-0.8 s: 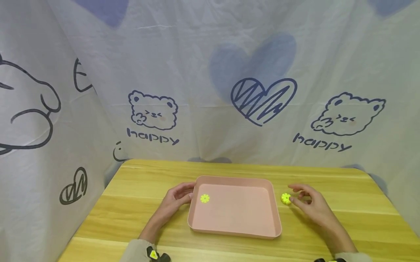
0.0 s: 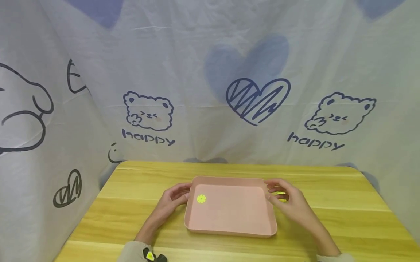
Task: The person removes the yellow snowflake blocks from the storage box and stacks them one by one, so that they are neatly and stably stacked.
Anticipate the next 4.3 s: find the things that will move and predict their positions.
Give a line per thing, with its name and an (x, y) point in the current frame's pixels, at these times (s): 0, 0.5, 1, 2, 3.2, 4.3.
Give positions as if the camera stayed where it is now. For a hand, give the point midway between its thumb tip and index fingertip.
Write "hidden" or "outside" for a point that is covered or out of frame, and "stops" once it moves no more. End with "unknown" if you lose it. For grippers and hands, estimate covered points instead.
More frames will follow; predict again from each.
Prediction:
yellow snowflake block: (201, 199) (201, 199) (201, 199) (201, 198) (214, 194) (236, 191)
right hand: (261, 186) (236, 186) (214, 189) (201, 195) (212, 189) (231, 188)

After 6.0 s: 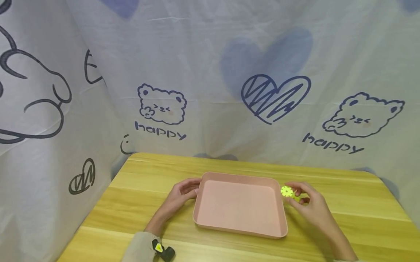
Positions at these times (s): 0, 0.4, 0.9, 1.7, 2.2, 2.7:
yellow snowflake block: (287, 191) (294, 191) (297, 195) (294, 197) (294, 197) hidden
right hand: (280, 188) (287, 188) (290, 191) stops

